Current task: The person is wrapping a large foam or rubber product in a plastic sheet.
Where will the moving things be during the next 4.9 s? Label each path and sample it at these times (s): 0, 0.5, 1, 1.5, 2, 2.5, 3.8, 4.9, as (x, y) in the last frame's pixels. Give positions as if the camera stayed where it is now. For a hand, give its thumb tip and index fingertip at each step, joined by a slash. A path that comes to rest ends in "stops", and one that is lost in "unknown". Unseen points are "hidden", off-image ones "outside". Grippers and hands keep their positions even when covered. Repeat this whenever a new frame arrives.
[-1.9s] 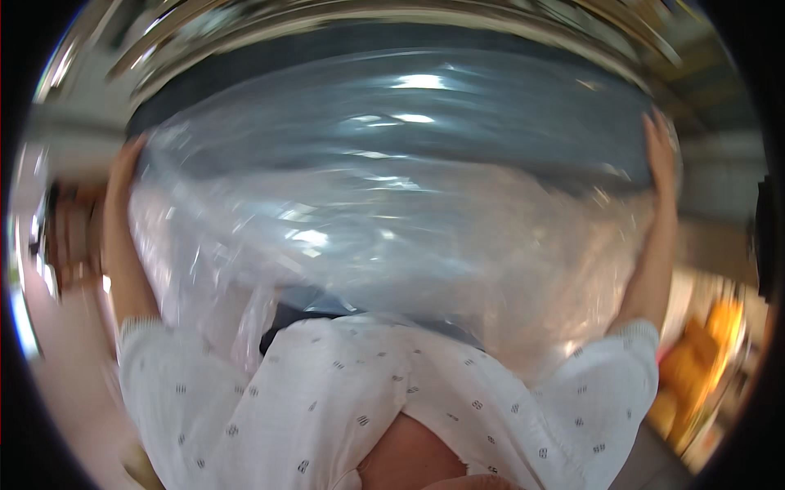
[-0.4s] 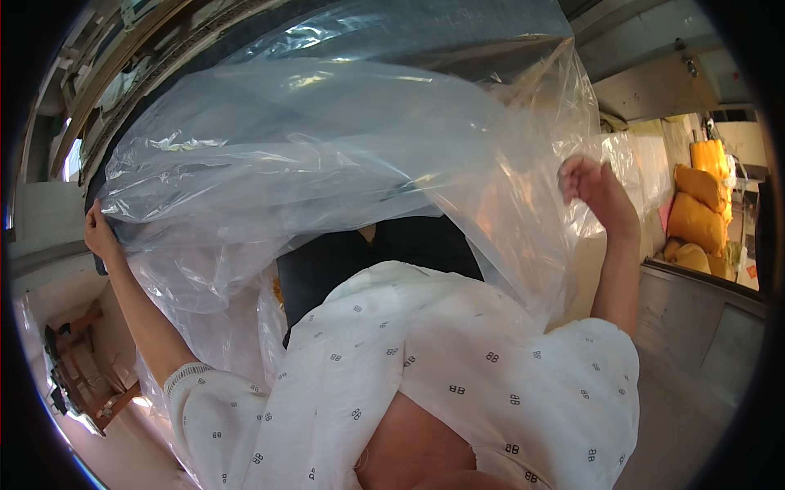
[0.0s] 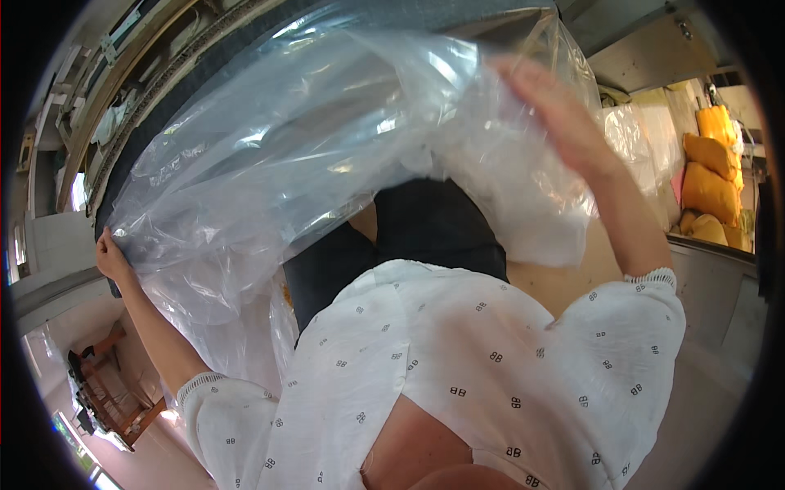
large clear plastic sheet: (325, 165) (324, 138) (308, 141) (313, 160) (287, 137) (294, 115) (284, 205) (352, 146)
left hand: (105, 229)/(107, 233) (110, 234)/(111, 234) (99, 269)/(99, 265) (123, 350)/(122, 344) (96, 219)/(96, 220) (98, 183)/(99, 187) (110, 426)/(107, 418) (348, 36)/(357, 18)
right hand: (515, 81)/(493, 78) (500, 53)/(504, 57) (426, 5)/outside outside outside outside (328, 28)/(332, 15) (405, 85)/(373, 43)

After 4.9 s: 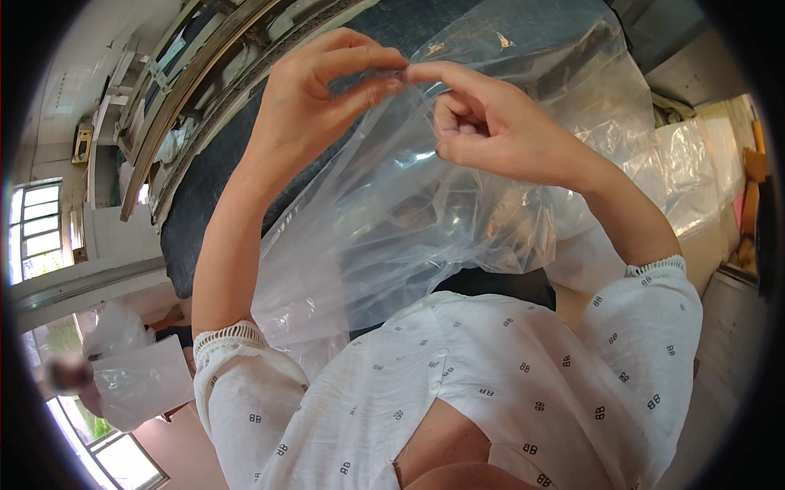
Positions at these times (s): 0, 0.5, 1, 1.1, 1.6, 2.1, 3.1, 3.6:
large clear plastic sheet: (399, 208) (423, 168) (409, 146) (406, 156) (380, 156) (327, 189) (358, 183) (406, 143)
left hand: (390, 89)/(397, 68) (340, 60)/(347, 54) (153, 293)/(155, 288) (155, 287)/(155, 289) (150, 276)/(153, 272) (165, 230)/(164, 232) (159, 220)/(159, 223) (165, 208)/(164, 210)
right hand: (451, 144)/(418, 94) (491, 39)/(472, 18) outside outside outside (302, 28)/(307, 40) (540, 224)/(556, 177) unknown

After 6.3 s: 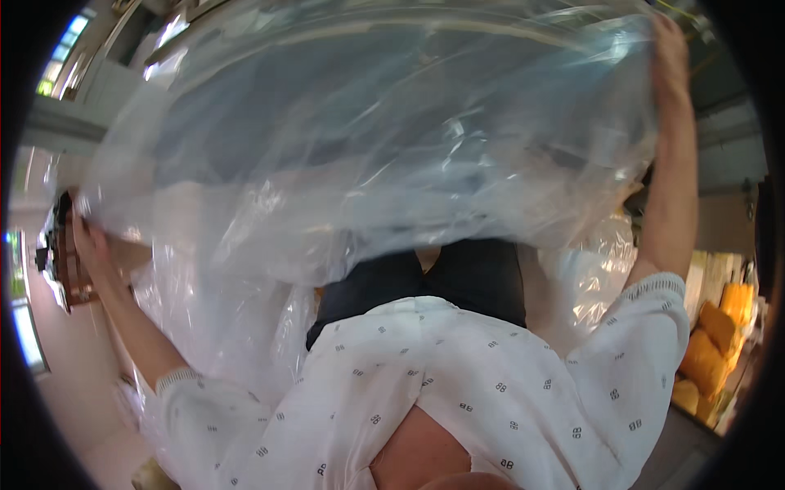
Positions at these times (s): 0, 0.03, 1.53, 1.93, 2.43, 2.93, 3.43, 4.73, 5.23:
large clear plastic sheet: (368, 147) (362, 148) (414, 130) (431, 130) (466, 157) (501, 154) (468, 165) (403, 122) (407, 107)
left hand: (91, 221)/(84, 207) (86, 207)/(83, 194) (148, 98)/(156, 97) (118, 147)/(121, 150) (217, 81)/(219, 75) (356, 106)/(350, 106) (267, 176)/(258, 179) (215, 69)/(214, 73) (231, 47)/(219, 57)
right hand: (651, 13)/(643, 9) (653, 14)/(650, 11) (640, 56)/(636, 61) (602, 93)/(604, 86) (651, 112)/(660, 112) (613, 92)/(610, 91) (587, 68)/(591, 70) (560, 31)/(563, 32) (567, 32)/(586, 37)

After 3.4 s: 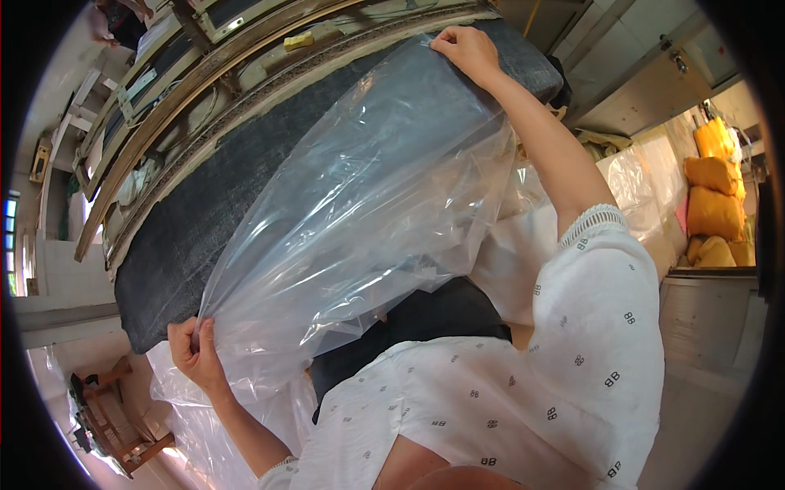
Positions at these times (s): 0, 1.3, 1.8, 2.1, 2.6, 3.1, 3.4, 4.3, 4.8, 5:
large clear plastic sheet: (356, 227) (294, 208) (292, 192) (296, 189) (295, 187) (308, 207) (308, 215) (241, 306) (281, 316) (305, 305)
left hand: (208, 321)/(202, 326) (132, 237)/(134, 238) (134, 209)/(131, 220) (130, 223)/(131, 230) (121, 247)/(123, 246) (426, 313)/(424, 277) (390, 304)/(385, 290) (150, 391)/(144, 380) (315, 317)/(337, 292) (281, 213)/(326, 167)
right hand: (436, 45)/(444, 43) (391, 27)/(396, 25) (402, 22)/(423, 13) (416, 11)/(429, 14) (398, 50)/(410, 54) (428, 54)/(431, 58) (427, 33)/(432, 38) (307, 243)/(310, 225) (419, 225)/(412, 211) (441, 207)/(444, 190)

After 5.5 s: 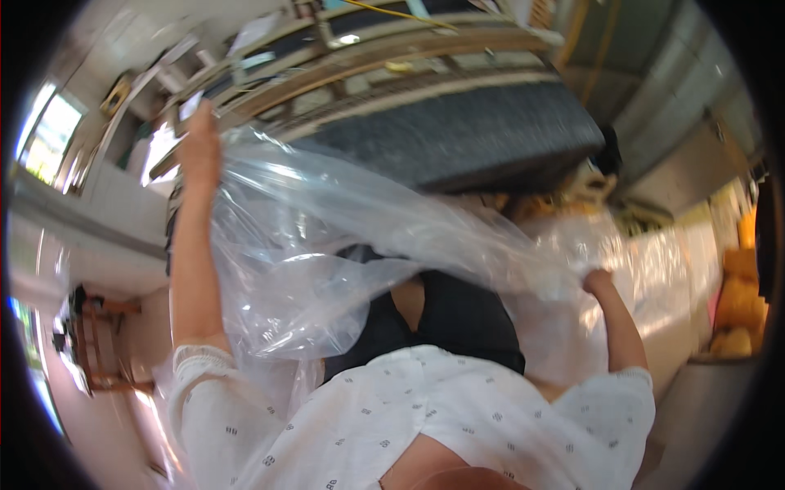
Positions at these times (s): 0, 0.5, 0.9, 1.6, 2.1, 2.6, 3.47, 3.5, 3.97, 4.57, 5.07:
large clear plastic sheet: (343, 233) (409, 248) (368, 204) (416, 210) (430, 198) (426, 202) (297, 184) stops
large clear plastic sheet: (570, 288) (570, 288) (570, 288) (570, 288) (570, 288) (569, 297) (644, 313) (644, 306) (632, 312) (439, 233) (322, 316)
left hand: (204, 119)/(201, 110) (303, 328)/(303, 322) (138, 282)/(138, 284) (291, 197)/(290, 172) (305, 154)/(302, 136) (299, 151)/(295, 135) (444, 167)/(448, 132) (475, 194)/(482, 162) (545, 202)/(541, 217) (194, 70)/(211, 47) (244, 364)/(248, 351)
right hand: (585, 281)/(588, 276) (624, 65)/(636, 59) (534, 109)/(550, 86) (618, 175)/(620, 180) (581, 312)/(580, 318) (570, 292)/(572, 302) (564, 233)/(557, 233) (560, 231)/(555, 229) (594, 282)/(593, 270) (429, 337)/(401, 313) (332, 230)/(309, 205)

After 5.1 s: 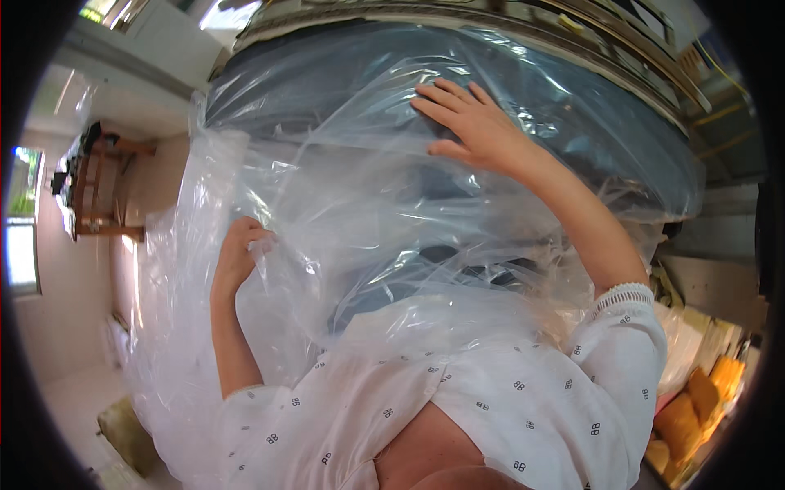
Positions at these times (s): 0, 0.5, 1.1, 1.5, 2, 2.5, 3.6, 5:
large clear plastic sheet: (380, 233) (397, 219) (395, 212) (400, 196) (377, 185) (380, 197) (427, 230) (449, 192)
left hand: (258, 247)/(268, 235) (396, 94)/(393, 76) (347, 71)/(336, 63) (337, 32)/(342, 29) (278, 25)/(280, 19) (211, 101)/(207, 101) (190, 84)/(186, 86) (108, 159)/(111, 162)
right hand: (435, 143)/(421, 104) (443, 122)/(456, 66) (457, 110)/(467, 106) (457, 110)/(472, 105) (448, 105)/(452, 102) (579, 124)/(586, 135) (571, 281)/(570, 277) (610, 155)/(615, 131)

